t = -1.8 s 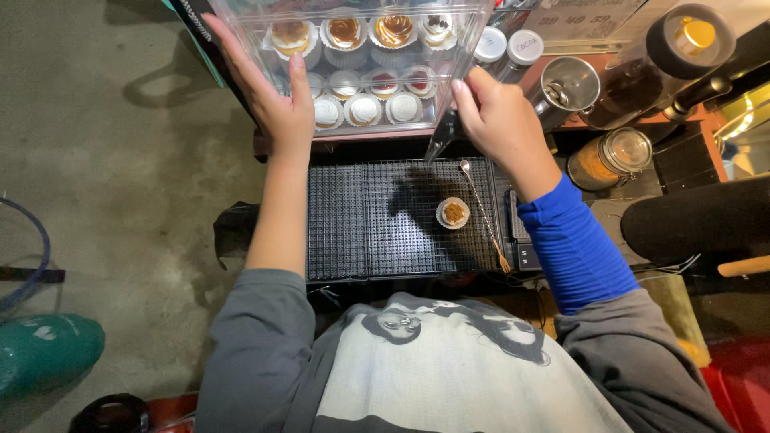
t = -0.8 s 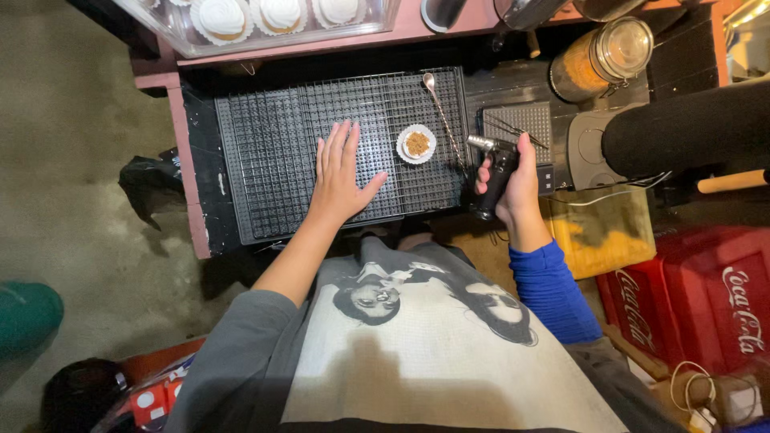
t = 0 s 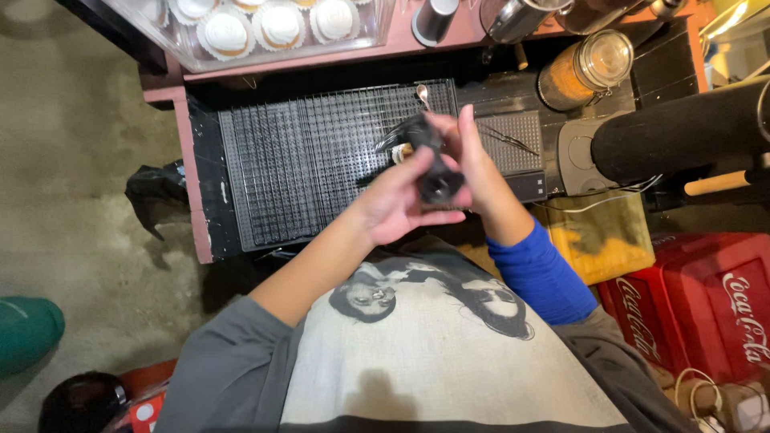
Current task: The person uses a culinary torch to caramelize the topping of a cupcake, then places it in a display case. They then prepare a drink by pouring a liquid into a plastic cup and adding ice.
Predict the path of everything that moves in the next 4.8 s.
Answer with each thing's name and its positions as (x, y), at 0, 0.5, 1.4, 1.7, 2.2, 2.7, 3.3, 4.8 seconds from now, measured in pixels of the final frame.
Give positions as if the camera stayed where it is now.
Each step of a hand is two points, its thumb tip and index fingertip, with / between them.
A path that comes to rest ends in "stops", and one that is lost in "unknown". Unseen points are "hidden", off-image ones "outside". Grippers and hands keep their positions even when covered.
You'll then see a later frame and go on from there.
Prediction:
black culinary torch: (430, 156) (359, 143) (347, 141) (409, 174) (481, 148) (460, 146) (449, 147) (439, 145)
left hand: (419, 154)/(446, 170) (365, 142)/(390, 135) (367, 149)/(385, 141) (426, 206)/(427, 194) (354, 168)/(336, 143) (343, 167)/(324, 140) stops
right hand: (468, 106)/(419, 116) (403, 162)/(413, 164) (402, 174)/(407, 173) (443, 161)/(426, 144) (500, 124)/(493, 148) (471, 119)/(466, 156) (459, 126)/(465, 144) (444, 125)/(457, 139)

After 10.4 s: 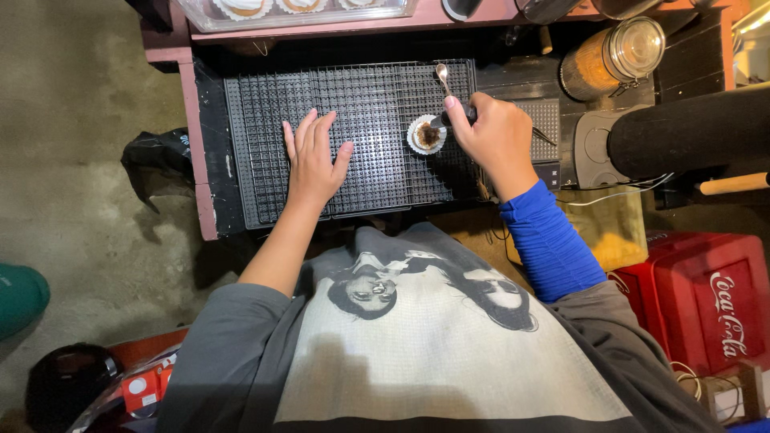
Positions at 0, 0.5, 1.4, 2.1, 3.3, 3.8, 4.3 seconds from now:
black culinary torch: (449, 119) (450, 115) (459, 125) (444, 125) (451, 113) (463, 118) (464, 122)
right hand: (451, 100)/(475, 122) (455, 92)/(468, 110) (467, 101)/(480, 122) (449, 103)/(462, 118) (455, 91)/(475, 117) (470, 94)/(483, 120) (474, 99)/(480, 117)

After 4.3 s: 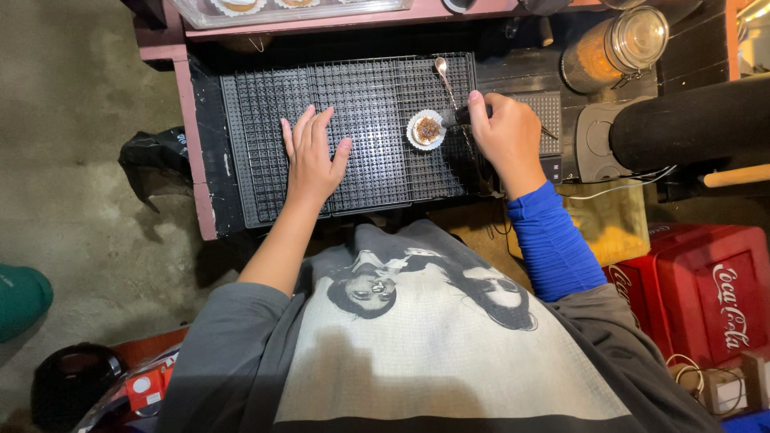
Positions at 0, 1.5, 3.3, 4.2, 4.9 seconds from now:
black culinary torch: (464, 117) (466, 109) (460, 104) (445, 102) (442, 111)
right hand: (475, 93)/(480, 111) (473, 82)/(490, 113) (469, 77)/(477, 100) (449, 78)/(468, 103) (446, 86)/(462, 106)

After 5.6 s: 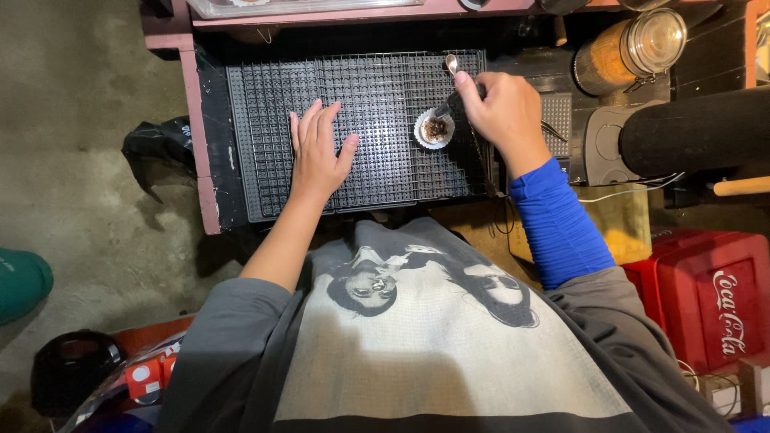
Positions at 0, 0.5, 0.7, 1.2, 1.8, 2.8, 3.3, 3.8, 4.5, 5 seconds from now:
black culinary torch: (455, 100) (484, 121) (485, 122) (483, 124) (476, 135) (513, 140) (546, 131) (540, 127) (558, 71) (538, 54)
right hand: (462, 75)/(476, 98) (496, 96)/(497, 112) (498, 101)/(497, 112) (494, 105)/(497, 123) (489, 119)/(492, 139) (558, 103)/(510, 122) (607, 106)/(549, 118) (601, 99)/(542, 114) (554, 92)/(567, 66) (523, 64)/(542, 42)

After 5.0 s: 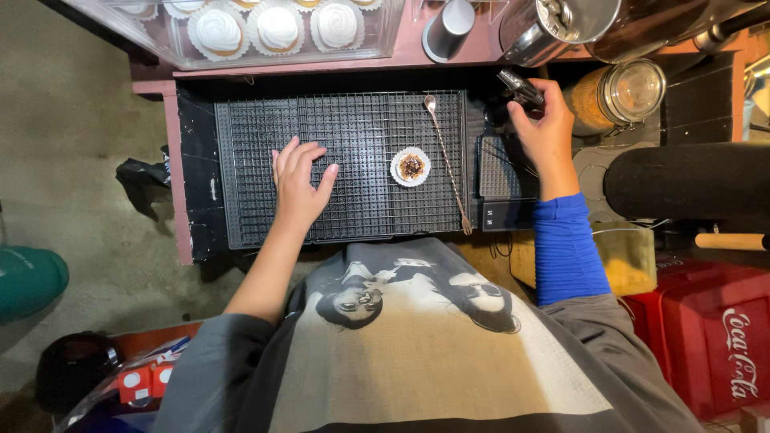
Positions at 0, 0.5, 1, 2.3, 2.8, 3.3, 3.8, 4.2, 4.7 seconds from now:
clear acrylic display case door: (271, 24) (271, 24) outside outside (203, 172) (118, 192) (99, 183) (65, 182) (65, 182)
left hand: (338, 167)/(324, 148) (201, 89)/(190, 92) (146, 6)/outside (148, 59)/(144, 68) (220, 239)/(219, 248) (224, 268)/(221, 284) (213, 253)/(208, 270) (296, 265)/(281, 282) (394, 176)/(395, 177)
right hand: (510, 101)/(529, 81) (543, 108)/(552, 105) (453, 59)/(461, 44) (408, 48)/outside (366, 92)/(364, 82) (169, 75)/(154, 48) (242, 129)/(223, 75) (424, 137)/(416, 123) (443, 156)/(439, 156)

